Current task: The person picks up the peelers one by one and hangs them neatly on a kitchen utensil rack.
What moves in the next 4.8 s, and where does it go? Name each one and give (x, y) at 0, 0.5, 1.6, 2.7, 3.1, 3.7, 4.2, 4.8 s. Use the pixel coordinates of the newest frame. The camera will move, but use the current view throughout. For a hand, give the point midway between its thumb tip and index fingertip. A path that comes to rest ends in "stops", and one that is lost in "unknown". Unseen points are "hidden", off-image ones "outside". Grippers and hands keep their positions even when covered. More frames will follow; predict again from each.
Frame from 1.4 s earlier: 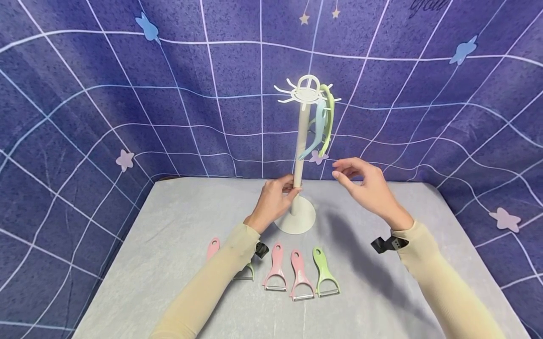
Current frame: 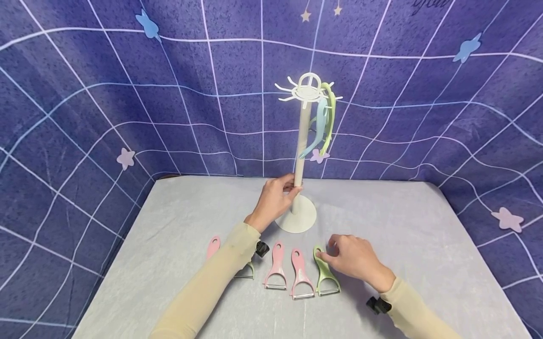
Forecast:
green peeler: (324, 270) (324, 270) (324, 267) (327, 267) (333, 261) (340, 241) (343, 222) (346, 199)
right hand: (318, 254) (319, 268) (319, 273) (323, 273) (326, 267) (332, 244) (335, 224) (340, 201)

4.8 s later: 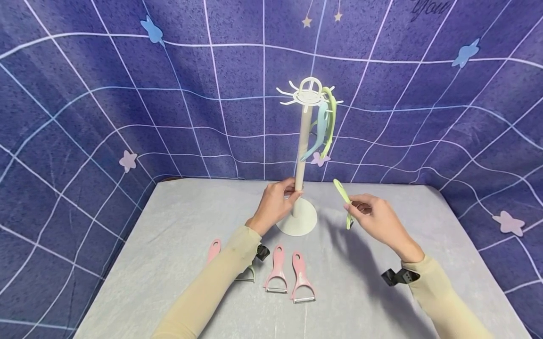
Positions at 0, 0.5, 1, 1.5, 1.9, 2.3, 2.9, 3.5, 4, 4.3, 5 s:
green peeler: (347, 202) (354, 173) (354, 146) (346, 122) (340, 110) (334, 102) (320, 94) (316, 105) (314, 107) (301, 110) (301, 114)
right hand: (340, 203) (347, 177) (346, 149) (338, 123) (331, 112) (323, 103) (314, 99) (313, 109) (313, 110) (314, 109) (327, 141)

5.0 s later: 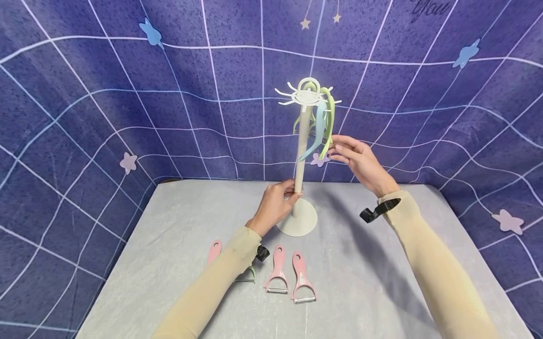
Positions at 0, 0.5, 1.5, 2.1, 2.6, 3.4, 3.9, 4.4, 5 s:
pink peeler: (301, 277) (301, 277) (301, 277) (301, 277) (301, 277) (304, 276) (307, 273) (307, 271) (301, 263)
left hand: (296, 192) (296, 192) (291, 193) (283, 230) (293, 271) (301, 275) (300, 275) (298, 274) (293, 267)
right hand: (327, 142) (322, 162) (301, 170) (296, 171) stops

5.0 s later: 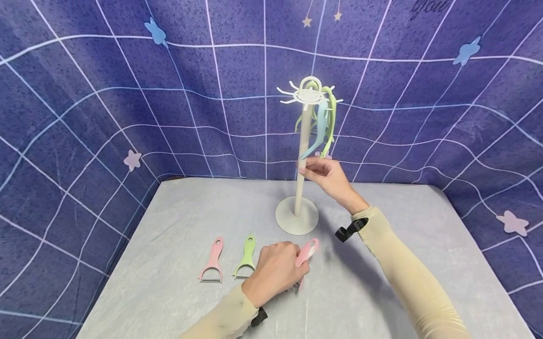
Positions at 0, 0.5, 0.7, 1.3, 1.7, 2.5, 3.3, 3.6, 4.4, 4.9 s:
pink peeler: (302, 260) (287, 237) (280, 222) (262, 180) (262, 157) (269, 119) (280, 104) (281, 104) (285, 109) (287, 110)
left hand: (294, 264) (284, 237) (275, 222) (257, 179) (258, 156) (265, 118) (274, 102) (275, 101) (280, 108) (280, 109)

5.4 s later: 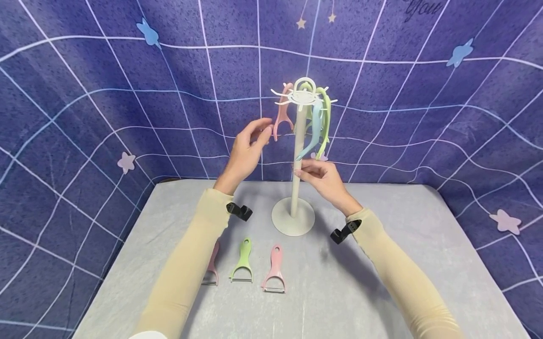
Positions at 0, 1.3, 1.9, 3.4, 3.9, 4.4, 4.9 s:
pink peeler: (275, 269) (275, 269) (275, 269) (276, 266) (273, 253) (269, 234) (266, 213)
left hand: (264, 124) (265, 234) (267, 260) (268, 271) (264, 258) (263, 237) (261, 215)

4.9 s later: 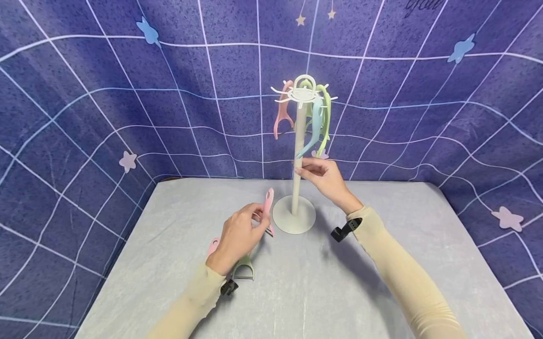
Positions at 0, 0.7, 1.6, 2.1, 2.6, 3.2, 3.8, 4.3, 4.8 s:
pink peeler: (266, 211) (261, 184) (259, 146) (259, 127) (264, 112) (272, 114) (273, 118) stops
left hand: (261, 214) (257, 186) (255, 145) (256, 126) (261, 113) (266, 113) (269, 119) (263, 125) (253, 148)

